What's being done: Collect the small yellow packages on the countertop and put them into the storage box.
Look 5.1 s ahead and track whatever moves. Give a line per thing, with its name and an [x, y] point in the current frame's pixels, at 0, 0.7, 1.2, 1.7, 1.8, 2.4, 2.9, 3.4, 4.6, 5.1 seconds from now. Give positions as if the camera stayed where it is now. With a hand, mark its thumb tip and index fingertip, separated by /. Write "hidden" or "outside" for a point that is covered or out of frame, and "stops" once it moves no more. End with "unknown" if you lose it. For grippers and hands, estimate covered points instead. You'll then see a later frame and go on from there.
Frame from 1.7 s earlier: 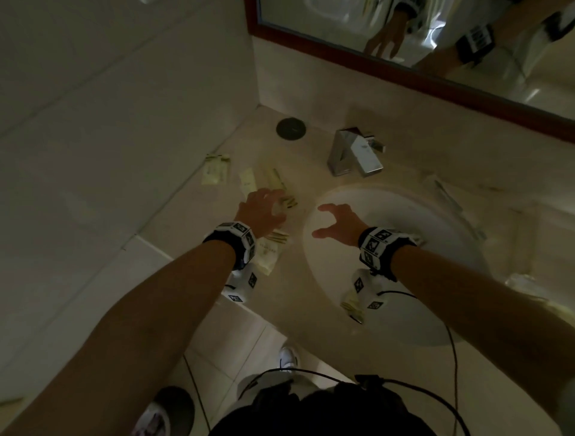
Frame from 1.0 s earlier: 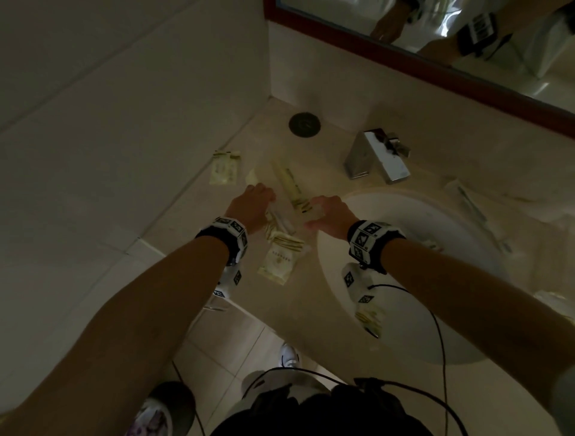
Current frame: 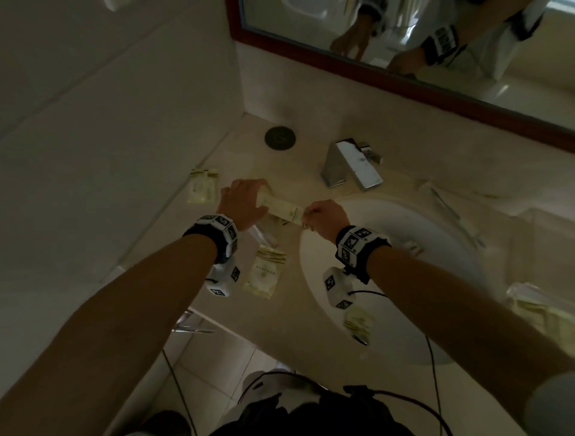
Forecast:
long flat yellow packet: [282, 209] [301, 213] [318, 214] [338, 224] [341, 225] [399, 244] [502, 269] outside [556, 329] outside
long narrow yellow packet with gold stripes: hidden hidden hidden [311, 227] [312, 229] [354, 252] [430, 267] [508, 287] [543, 299] outside
left hand: [266, 207]/[266, 182] [283, 212]/[279, 196] [301, 212]/[303, 200] [326, 227]/[326, 219] [325, 228]/[330, 213] [365, 248]/[362, 251] [431, 264]/[431, 266] [505, 289]/[503, 292] [544, 302]/[529, 301] outside
right hand: [306, 219]/[302, 222] [324, 225]/[320, 223] [323, 226]/[331, 222] [339, 238]/[340, 237] [345, 240]/[344, 240] [403, 261]/[404, 254] [508, 287]/[498, 282] outside outside/[556, 327] outside

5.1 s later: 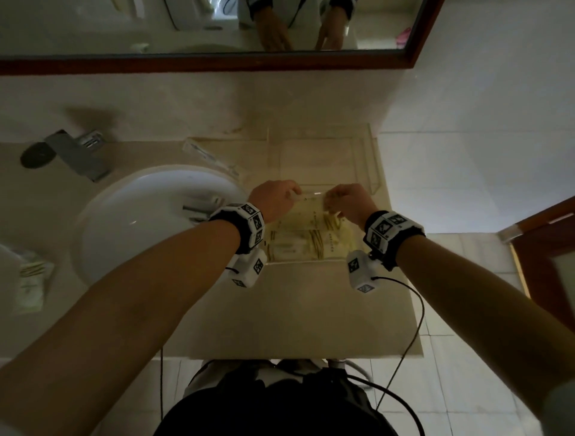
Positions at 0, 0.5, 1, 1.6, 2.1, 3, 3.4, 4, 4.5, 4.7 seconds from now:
small yellow sachet with gold stripes: [170, 287] [170, 287] [170, 287] [170, 287] [170, 287] [170, 287] [170, 287] [170, 287] [178, 293] [185, 290]
left hand: [291, 198]/[298, 193] [286, 206]/[298, 205] [289, 220]/[296, 206] [285, 219]/[297, 205] [286, 217]/[293, 201] [151, 234]/[145, 217] [125, 244]/[119, 229] [123, 240]/[119, 229] [125, 240]/[123, 237] [129, 241]/[128, 238]
right hand: [331, 202]/[324, 203] [338, 205]/[338, 203] [327, 210]/[327, 196] [322, 222]/[324, 201] [320, 219]/[322, 200] [188, 232]/[192, 213] [157, 267]/[166, 257] [166, 282]/[153, 278] [180, 288]/[179, 281] [180, 285]/[185, 278]

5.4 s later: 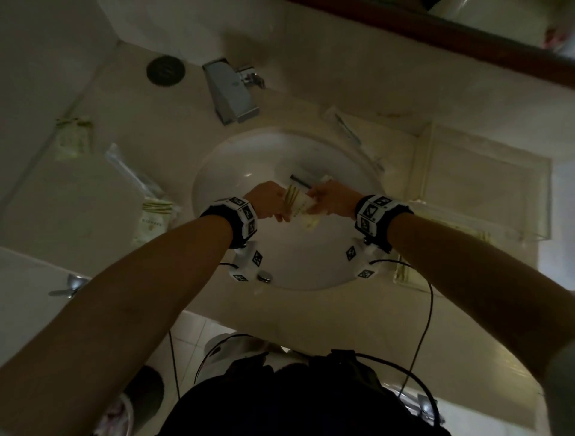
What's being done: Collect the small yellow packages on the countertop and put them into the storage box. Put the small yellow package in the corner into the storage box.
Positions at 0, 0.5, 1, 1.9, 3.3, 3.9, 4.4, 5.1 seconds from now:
small yellow sachet with gold stripes: [302, 206] [331, 204] [363, 204] [441, 240] [441, 236] [440, 237] [449, 239] hidden
left hand: [289, 215]/[289, 215] [327, 197]/[322, 197] [359, 199]/[353, 199] [427, 233]/[437, 229] [412, 240]/[430, 232] [414, 237]/[431, 228] [433, 244]/[436, 222] [352, 203]/[348, 170]
right hand: [305, 211]/[306, 199] [340, 211]/[338, 204] [374, 216]/[371, 198] [457, 252]/[453, 240] [450, 248]/[452, 228] [445, 251]/[450, 226] [456, 254]/[465, 224] [382, 214]/[395, 173]

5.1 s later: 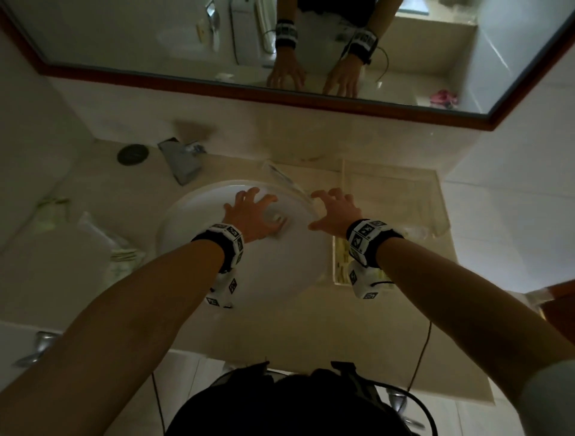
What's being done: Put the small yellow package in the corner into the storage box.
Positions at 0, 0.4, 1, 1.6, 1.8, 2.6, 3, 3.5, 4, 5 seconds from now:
small yellow sachet with gold stripes: [121, 265] [121, 265] [121, 265] [120, 267] [111, 263] [128, 244] [122, 231] [101, 212] [111, 211] [122, 209]
small yellow sachet with gold stripes: [51, 215] [51, 215] [51, 215] [51, 215] [51, 215] [51, 215] [51, 215] [51, 215] [51, 207] [70, 199]
left hand: [283, 222]/[277, 198] [220, 225]/[214, 196] [133, 253]/[120, 222] [119, 267]/[110, 261] [107, 264]/[101, 256] [127, 250]/[122, 256] [115, 232]/[113, 237] [70, 219]/[55, 211] [68, 217]/[63, 218] [49, 209]/[57, 205]
right hand: [309, 227]/[313, 195] [249, 222]/[252, 191] [165, 244]/[164, 210] [142, 265]/[147, 241] [129, 264]/[136, 239] [135, 239]/[142, 238] [127, 227]/[127, 221] [107, 206]/[109, 204] [118, 203]/[121, 201] [130, 203]/[131, 200]

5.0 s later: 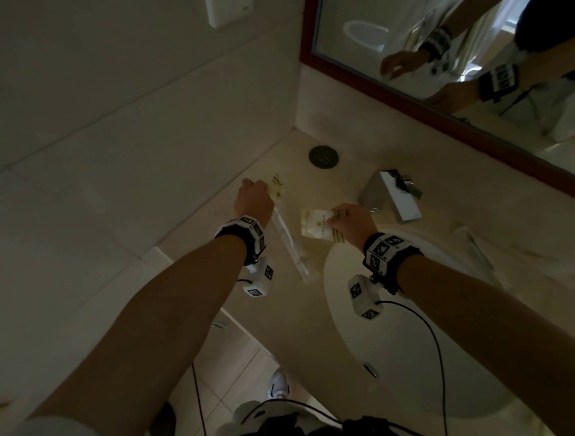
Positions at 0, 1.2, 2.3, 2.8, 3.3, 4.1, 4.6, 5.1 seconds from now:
small yellow sachet with gold stripes: [322, 225] [489, 339] outside outside outside outside hidden hidden
small yellow sachet with gold stripes: [272, 188] [452, 305] outside outside outside outside outside outside
left hand: [260, 194]/[263, 190] [454, 307]/[452, 299] outside outside outside outside outside outside
right hand: [330, 221]/[328, 217] [484, 321]/[478, 311] outside outside outside outside outside outside

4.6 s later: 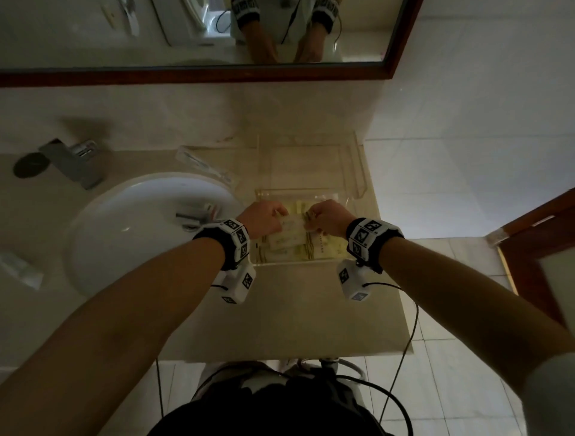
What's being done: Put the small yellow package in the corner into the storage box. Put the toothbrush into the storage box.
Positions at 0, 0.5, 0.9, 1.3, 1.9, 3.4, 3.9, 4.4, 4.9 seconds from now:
small yellow sachet with gold stripes: [290, 230] [320, 238] [321, 235] [319, 236] [319, 236] hidden hidden hidden hidden
toothbrush in clear wrapper: [206, 167] [206, 167] [206, 167] [206, 167] [206, 167] [206, 167] [205, 169] [201, 184] [202, 200]
left hand: [282, 227]/[286, 217] [304, 229]/[315, 220] [310, 244]/[317, 215] [314, 250]/[317, 214] [311, 246]/[314, 211] [151, 212]/[139, 189] [144, 208]/[136, 188] [150, 200]/[144, 177] [173, 201]/[182, 194]
right hand: [308, 227]/[314, 225] [335, 235]/[334, 222] [336, 238]/[335, 217] [332, 244]/[325, 211] [326, 238]/[319, 211] [206, 191]/[209, 163] [214, 185]/[217, 174] [209, 181]/[214, 180] [209, 191]/[212, 192]

